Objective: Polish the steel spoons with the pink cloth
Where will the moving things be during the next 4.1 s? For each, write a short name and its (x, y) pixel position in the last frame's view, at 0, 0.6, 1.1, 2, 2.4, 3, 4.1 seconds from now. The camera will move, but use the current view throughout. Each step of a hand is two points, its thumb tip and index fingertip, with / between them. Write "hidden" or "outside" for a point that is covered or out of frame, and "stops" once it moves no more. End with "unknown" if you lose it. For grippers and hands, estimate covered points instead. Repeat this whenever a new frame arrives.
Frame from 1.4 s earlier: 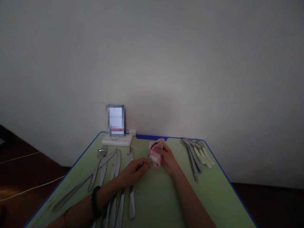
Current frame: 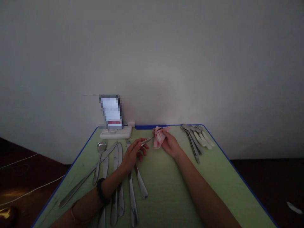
steel spoon: (151, 138) (154, 140) (150, 142) (151, 144) (152, 144) (151, 146) (154, 141)
left hand: (143, 141)/(146, 140) (145, 145)/(149, 144) (146, 147)/(149, 150) (147, 150)/(151, 149) (148, 151)/(150, 153) (148, 152)/(151, 151) (147, 149)/(152, 152)
right hand: (162, 129)/(159, 128) (163, 128)/(160, 129) (153, 135)/(153, 134) (155, 133)/(154, 136) (156, 134)/(155, 133) (156, 133)/(156, 137) (161, 130)/(160, 131)

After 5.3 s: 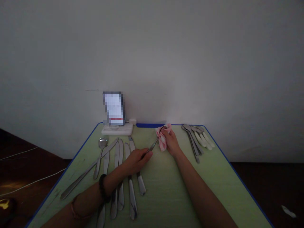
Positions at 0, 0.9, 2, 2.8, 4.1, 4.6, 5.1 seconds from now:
steel spoon: (156, 142) (155, 142) (150, 145) (150, 140) (149, 142) (153, 145) (151, 141)
pink cloth: (163, 136) (161, 137) (158, 139) (160, 133) (155, 133) (161, 139) (160, 135)
left hand: (152, 153)/(146, 160) (152, 150)/(146, 158) (149, 152)/(152, 145) (146, 146)/(149, 146) (148, 150)/(152, 151) (151, 153)/(154, 153) (149, 149)/(154, 148)

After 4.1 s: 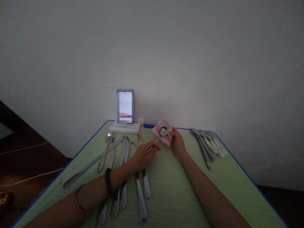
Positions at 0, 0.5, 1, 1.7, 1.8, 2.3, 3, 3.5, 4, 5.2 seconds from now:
steel spoon: (157, 140) (161, 144) (159, 139) (161, 146) (161, 145) (158, 144) (163, 147) stops
pink cloth: (163, 132) (169, 138) (168, 135) (168, 140) (168, 140) (162, 138) stops
left hand: (156, 147)/(159, 150) (159, 150)/(162, 152) (157, 147)/(162, 148) (159, 155)/(164, 156) (159, 154)/(164, 155) (159, 154)/(164, 151) (162, 165)/(164, 166) stops
right hand: (170, 131)/(167, 127) (167, 132)/(167, 131) (175, 126)/(169, 128) (165, 132)/(168, 131) (166, 131)/(167, 131) (164, 135)/(162, 131) stops

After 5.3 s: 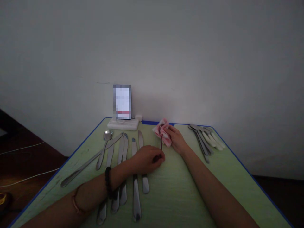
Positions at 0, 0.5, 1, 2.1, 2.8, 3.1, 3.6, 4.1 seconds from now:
steel spoon: (161, 143) (163, 138) (161, 135) (144, 131) (143, 130) (143, 129) (143, 129) (145, 130)
pink cloth: (163, 132) (166, 130) (163, 133) (158, 150) (159, 134) (157, 129) (160, 133) (162, 131)
left hand: (161, 160)/(164, 160) (163, 152)/(162, 151) (157, 150)/(162, 149) (146, 129)/(148, 135) (146, 127)/(148, 131) (148, 127)/(150, 130) (145, 127)/(148, 126) (147, 128)/(150, 129)
right hand: (163, 128)/(163, 127) (167, 126)/(167, 125) (166, 126)/(165, 126) (155, 144)/(153, 143) (163, 124)/(161, 127) (161, 135)/(155, 125) (160, 132)/(157, 125) (172, 120)/(157, 120)

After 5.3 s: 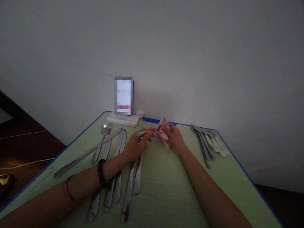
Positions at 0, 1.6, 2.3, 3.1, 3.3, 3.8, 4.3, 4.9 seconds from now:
steel spoon: (151, 131) (159, 135) (158, 136) (153, 126) (145, 127) (143, 127) (147, 130) (145, 129)
pink cloth: (163, 132) (166, 128) (166, 128) (163, 132) (159, 138) (157, 134) (159, 144) (160, 136)
left hand: (151, 131)/(156, 132) (156, 141)/(156, 145) (156, 143)/(156, 144) (149, 129)/(151, 125) (145, 125)/(148, 126) (144, 125)/(146, 129) (150, 129)/(151, 133) (149, 128)/(149, 132)
right hand: (162, 126)/(163, 124) (167, 123)/(165, 123) (168, 122)/(163, 122) (164, 127)/(163, 125) (159, 134)/(157, 134) (158, 131)/(156, 130) (155, 140)/(155, 141) (159, 135)/(156, 134)

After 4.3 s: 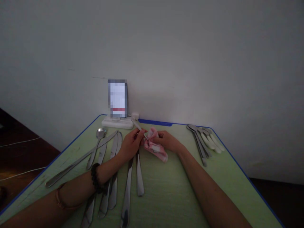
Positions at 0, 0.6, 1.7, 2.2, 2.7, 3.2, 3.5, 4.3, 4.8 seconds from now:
steel spoon: (142, 131) (140, 131) (148, 133) (155, 136) (153, 136) (154, 135) (152, 134) (155, 136) (158, 136)
pink cloth: (155, 144) (155, 137) (159, 128) (164, 125) (162, 126) (160, 127) (157, 126) (157, 132) (160, 131)
left hand: (145, 130)/(147, 134) (143, 129)/(144, 133) (143, 129)/(150, 130) (153, 143)/(156, 148) (153, 143)/(151, 151) (152, 145)/(151, 152) (152, 143)/(150, 151) (153, 146)/(150, 154) (154, 146)/(149, 155)
right hand: (151, 141)/(150, 142) (154, 135)/(151, 135) (159, 124)/(158, 126) (165, 120)/(161, 123) unknown

